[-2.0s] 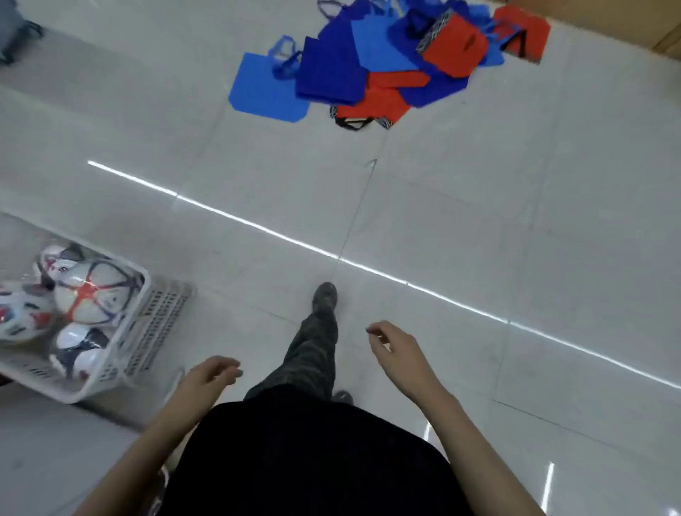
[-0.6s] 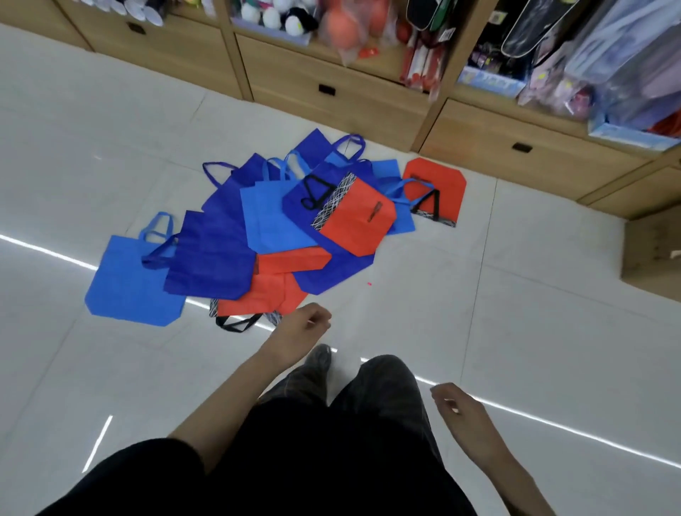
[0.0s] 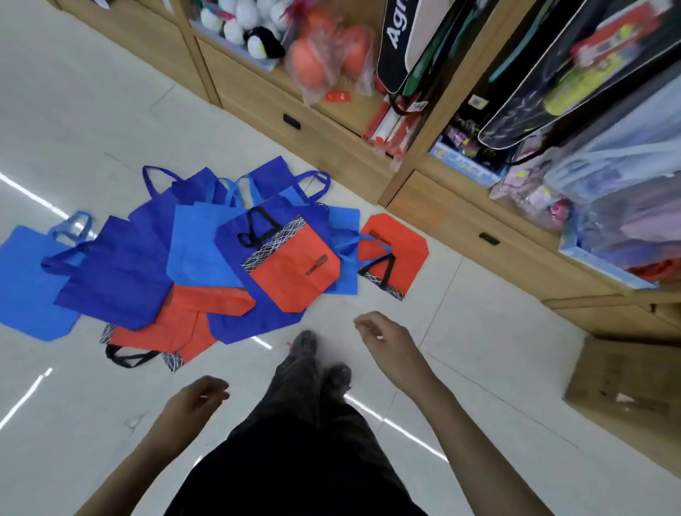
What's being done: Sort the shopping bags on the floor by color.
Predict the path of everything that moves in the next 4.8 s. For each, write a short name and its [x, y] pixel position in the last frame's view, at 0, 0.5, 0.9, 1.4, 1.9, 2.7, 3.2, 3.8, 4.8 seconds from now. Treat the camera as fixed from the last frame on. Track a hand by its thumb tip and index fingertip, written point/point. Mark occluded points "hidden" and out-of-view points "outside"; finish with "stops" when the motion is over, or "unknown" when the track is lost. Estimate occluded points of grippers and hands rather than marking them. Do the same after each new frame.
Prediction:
red bag with black handles: [293, 266] [293, 266] [293, 266] [298, 269] [333, 257] [344, 263] [348, 264] [348, 262] [337, 249]
red bag with black handles: [392, 253] [392, 253] [392, 253] [392, 253] [392, 253] [402, 268] [406, 276] [413, 269] [372, 270]
left hand: [221, 401]/[229, 396] [351, 258]/[352, 263] [316, 281]/[317, 277] [294, 283]/[275, 294] [308, 272]/[305, 277] [321, 267]/[319, 265] [326, 267]/[323, 266] [334, 269]/[331, 267] [341, 271]/[333, 261]
right hand: [359, 328]/[351, 327] [414, 259]/[410, 264] [346, 242]/[345, 246] [323, 252]/[323, 251] [366, 249]/[363, 247] [411, 258]/[422, 252] [422, 260]/[423, 261] [427, 286]/[424, 283] [399, 270]/[401, 274]

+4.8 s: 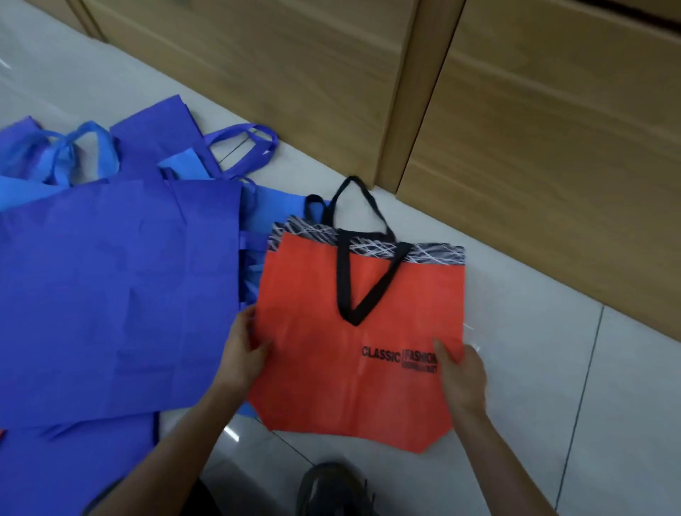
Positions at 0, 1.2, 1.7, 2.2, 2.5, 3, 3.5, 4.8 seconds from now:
red bag with black handles: [360, 338] [330, 354] stops
red bag with black handles: outside outside outside outside outside outside outside [458, 354]
dark blue tote bag: [122, 298] [193, 288] [181, 285] [183, 280] [159, 282] [159, 282] [159, 282] [145, 302]
left hand: [273, 339]/[256, 311] [103, 380]/[87, 359] outside outside outside outside outside [310, 322]/[298, 278]
right hand: [435, 341]/[443, 350] [269, 266]/[266, 243] [196, 297]/[186, 267] [199, 302]/[205, 276] [156, 338]/[156, 330] outside outside [523, 400]/[564, 417]

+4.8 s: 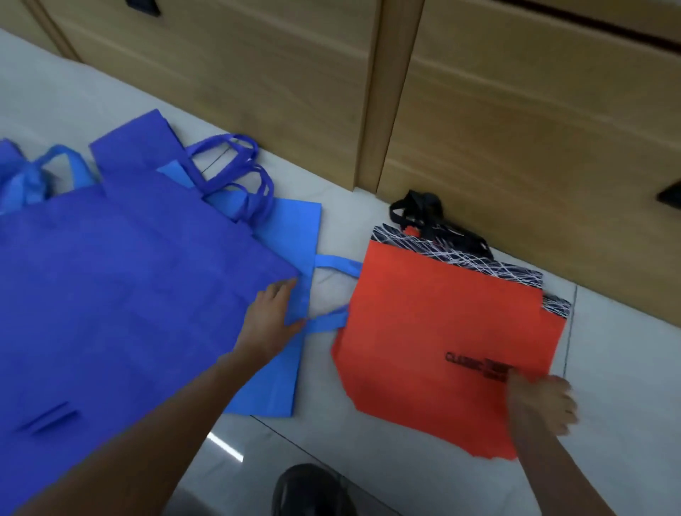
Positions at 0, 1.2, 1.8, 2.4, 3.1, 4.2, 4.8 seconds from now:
red bag with black handles: [447, 340] [498, 332] stops
dark blue tote bag: [138, 309] [384, 309] [375, 312] hidden hidden hidden hidden
dark blue tote bag: hidden [97, 304] [155, 304] [378, 321] [375, 274] stops
light blue tote bag: [279, 309] [279, 309] [279, 309] [279, 309] [194, 294] [76, 383] [78, 356]
light blue tote bag: [176, 173] [176, 173] [176, 173] [176, 173] [176, 173] [176, 173] [97, 194]
left hand: [303, 319]/[289, 278] [198, 357]/[165, 293] [198, 295]/[209, 282] [230, 313]/[214, 302] [151, 323]/[115, 310] outside [88, 266]/[42, 235]
right hand: [510, 379]/[549, 391] [472, 261]/[490, 258] [227, 297]/[231, 286] [478, 264]/[481, 247] [254, 309]/[247, 281] [175, 313]/[191, 284] [127, 205]/[120, 200]

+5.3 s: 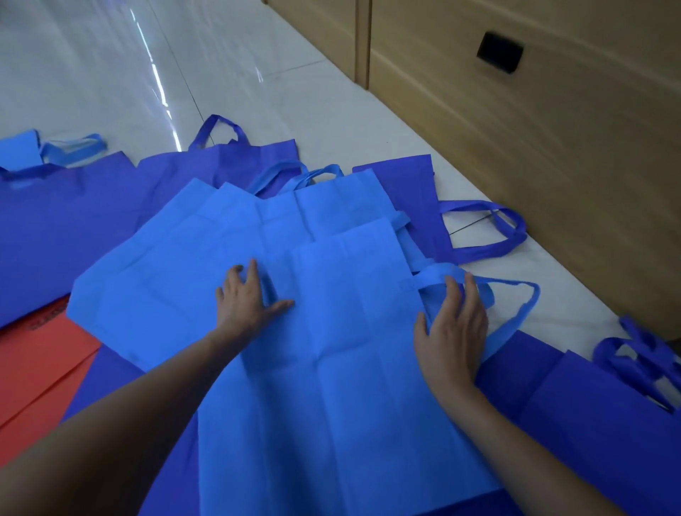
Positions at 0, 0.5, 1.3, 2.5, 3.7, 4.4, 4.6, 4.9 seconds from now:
light blue tote bag: [351, 383] [352, 383] [351, 296] [548, 499] hidden hidden hidden hidden
light blue tote bag: [340, 211] [340, 211] [295, 241] [436, 286] hidden hidden hidden hidden
left hand: [291, 298]/[248, 259] [247, 309]/[213, 309] [267, 298]/[233, 312] [298, 387]/[309, 377] outside outside outside outside
right hand: [422, 320]/[447, 285] [424, 327]/[425, 324] [400, 239]/[402, 238] [620, 489]/[636, 451] unknown

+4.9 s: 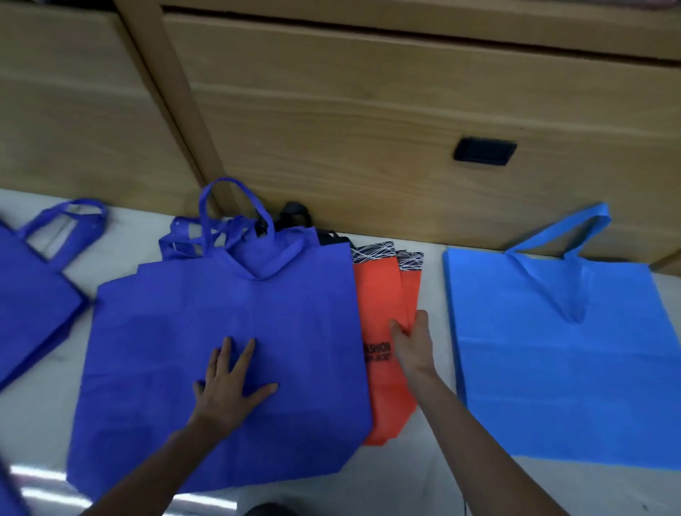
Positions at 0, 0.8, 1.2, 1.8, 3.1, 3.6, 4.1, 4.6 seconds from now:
red bag with black handles: [381, 340] [399, 353] [381, 352] [374, 355] [407, 355] stops
dark blue tote bag: hidden [320, 346] [320, 346] [320, 346] [297, 295] hidden hidden hidden
dark blue tote bag: [218, 367] [173, 373] [184, 366] [231, 343] [183, 379] [198, 384] [202, 352] [221, 345]
dark blue tote bag: [32, 303] [32, 303] [32, 303] [32, 303] [32, 303] [32, 303] [32, 303] outside
light blue tote bag: [564, 356] [564, 356] [564, 356] [608, 360] [530, 362] [530, 362] hidden hidden
left hand: [281, 380]/[245, 333] [250, 374]/[226, 331] [342, 363]/[312, 316] [369, 371]/[363, 327] [205, 356]/[190, 329] [95, 361]/[51, 388] [75, 336]/[60, 322] [42, 317]/[29, 304]
right hand: [391, 322]/[401, 321] [449, 320]/[461, 314] [430, 330]/[443, 319] [483, 329]/[487, 335] [293, 315]/[316, 310] [274, 325]/[314, 315] [263, 320]/[301, 304] [135, 314]/[156, 313]

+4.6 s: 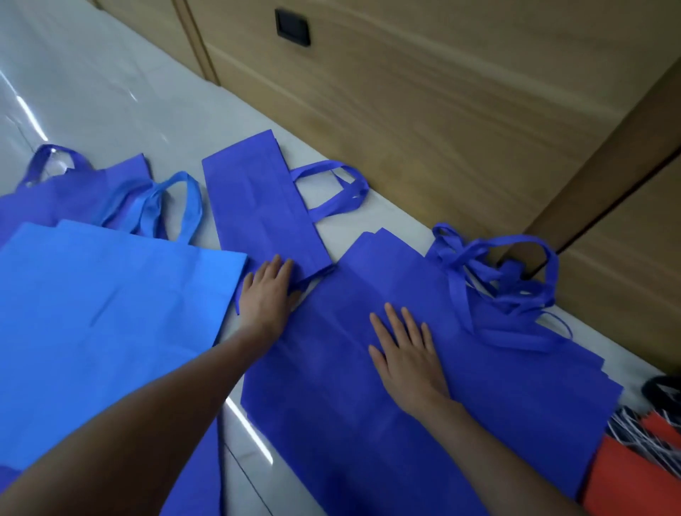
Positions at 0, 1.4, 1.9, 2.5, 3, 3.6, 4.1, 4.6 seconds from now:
dark blue tote bag: [264, 213] [361, 178] [422, 438] [391, 361] stops
light blue tote bag: [112, 330] [112, 330] [112, 330] [112, 330] [112, 330] [59, 351] [150, 297] [97, 322]
left hand: [295, 285]/[290, 265] [351, 277]/[312, 150] outside/[363, 386] [369, 400]/[355, 348] [201, 471]/[183, 420] [110, 466]/[128, 450] [19, 454]/outside [74, 436]/[84, 419]
right hand: [375, 336]/[378, 332] [490, 121]/[477, 108] [583, 432]/[579, 447] [461, 409]/[479, 365] [360, 401]/[369, 378] [174, 396]/[175, 405] [214, 326]/[209, 312] [151, 383]/[155, 361]

